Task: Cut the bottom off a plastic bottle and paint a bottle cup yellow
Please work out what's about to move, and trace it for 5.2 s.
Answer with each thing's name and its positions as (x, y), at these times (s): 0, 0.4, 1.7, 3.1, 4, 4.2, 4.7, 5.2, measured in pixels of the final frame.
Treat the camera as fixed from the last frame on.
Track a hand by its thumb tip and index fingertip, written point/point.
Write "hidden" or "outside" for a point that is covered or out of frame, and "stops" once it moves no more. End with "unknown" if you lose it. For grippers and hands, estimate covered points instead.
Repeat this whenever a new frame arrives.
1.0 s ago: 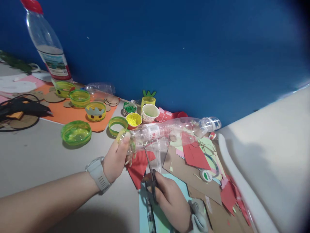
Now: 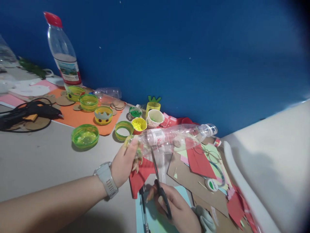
clear unlabeled plastic bottle: (175, 138) (175, 139) (172, 146) (180, 155) (182, 159) (181, 158) (179, 155) (178, 159)
black-handled scissors: (158, 180) (157, 179) (160, 178) (164, 183) (162, 182) (161, 181) (161, 180) (166, 185)
left hand: (137, 135)/(139, 151) (136, 134)/(139, 151) (151, 146)/(150, 140) (162, 169)/(153, 152) (159, 161)/(152, 149) (159, 161)/(152, 148) (156, 160)/(150, 146) (158, 173)/(153, 153)
right hand: (157, 193)/(150, 209) (156, 191)/(150, 206) (155, 189)/(155, 198) (150, 197)/(159, 188) (152, 202)/(156, 203) (152, 200)/(156, 203) (154, 193)/(153, 197) (155, 209)/(150, 190)

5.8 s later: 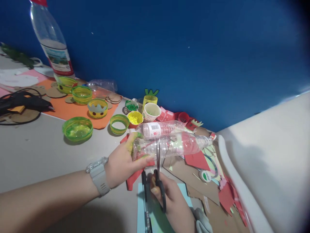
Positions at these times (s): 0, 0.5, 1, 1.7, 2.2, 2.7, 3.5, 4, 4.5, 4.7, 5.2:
clear unlabeled plastic bottle: (170, 145) (172, 144) (171, 144) (172, 147) (170, 141) (168, 135) (173, 136) (175, 136) (168, 130) (167, 134) (167, 134)
left hand: (153, 155)/(145, 137) (149, 146)/(146, 137) (152, 149)/(145, 134) (145, 138)/(146, 139) (141, 133)/(137, 146) (140, 133)/(140, 138) (132, 130)/(131, 148) (132, 132)/(131, 147) (136, 131)/(134, 144) (140, 133)/(141, 138) (142, 134)/(142, 126)
right hand: (151, 183)/(154, 191) (152, 185)/(153, 191) (151, 184)/(155, 192) (150, 191)/(147, 195) (148, 186)/(145, 196) (153, 181)/(153, 195) (151, 186)/(143, 198) (149, 186)/(148, 199) (154, 182)/(154, 200) (161, 182)/(153, 202) (171, 187)/(156, 205)

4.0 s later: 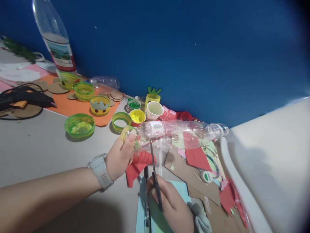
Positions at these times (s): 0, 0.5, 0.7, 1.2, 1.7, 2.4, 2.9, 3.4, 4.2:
clear unlabeled plastic bottle: (178, 135) (171, 129) (170, 133) (170, 134) (173, 138) (170, 133) (171, 134) (174, 136) (180, 139)
black-handled scissors: (155, 173) (157, 172) (161, 173) (163, 173) (157, 171) (159, 171) (158, 169) (152, 172) (155, 171)
left hand: (134, 130)/(133, 145) (139, 130)/(136, 142) (143, 131)/(144, 136) (145, 132)/(145, 125) (144, 132)/(148, 131) (148, 134)/(145, 123) (147, 136)/(143, 123) unknown
right hand: (151, 185)/(149, 198) (156, 182)/(155, 199) (163, 182)/(154, 201) (174, 186)/(158, 204) (158, 183)/(150, 195) (158, 181)/(152, 195) (157, 181)/(154, 194) (153, 190)/(148, 193) (154, 187)/(152, 194)

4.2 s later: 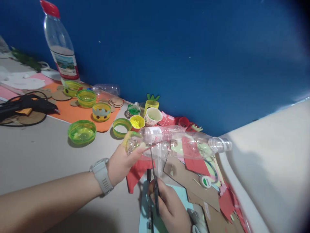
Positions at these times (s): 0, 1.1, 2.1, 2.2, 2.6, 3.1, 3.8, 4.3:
clear unlabeled plastic bottle: (177, 146) (177, 149) (173, 146) (174, 146) (173, 146) (175, 146) (171, 146) (169, 145)
left hand: (145, 142)/(147, 137) (150, 147)/(148, 141) (149, 145)/(148, 137) (149, 146)/(149, 138) (150, 147)/(147, 137) (151, 149)/(148, 137) (152, 152)/(147, 137) (151, 150)/(146, 136)
right hand: (153, 193)/(152, 201) (152, 189)/(153, 200) (155, 192)/(152, 203) (154, 193)/(152, 204) (154, 188)/(151, 200) (156, 197)/(147, 203) (160, 195)/(146, 193) (155, 188)/(152, 199)

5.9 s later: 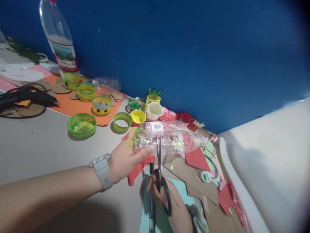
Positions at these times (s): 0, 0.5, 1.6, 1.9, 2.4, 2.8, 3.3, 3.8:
clear unlabeled plastic bottle: (170, 142) (169, 140) (171, 135) (172, 140) (171, 138) (173, 137) (175, 136) (176, 137)
left hand: (152, 144)/(146, 130) (153, 144)/(146, 132) (142, 136)/(145, 132) (146, 138)/(147, 128) (144, 139)/(144, 127) (145, 141)/(145, 127) (143, 141)/(145, 126) (142, 144)/(145, 129)
right hand: (161, 182)/(149, 186) (160, 181)/(146, 179) (157, 183)/(146, 187) (158, 181)/(148, 179) (158, 183)/(146, 183) (160, 181)/(148, 183) (160, 182)/(151, 192) (156, 180)/(150, 187)

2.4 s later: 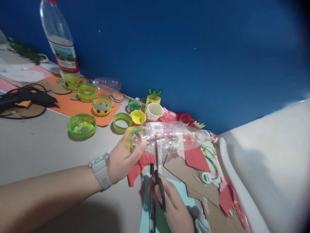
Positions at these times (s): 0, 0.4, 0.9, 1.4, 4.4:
right hand: (158, 184)/(145, 184) (159, 182)/(148, 184) (159, 183)/(151, 193) (156, 181)/(149, 188) (159, 186)/(147, 191)

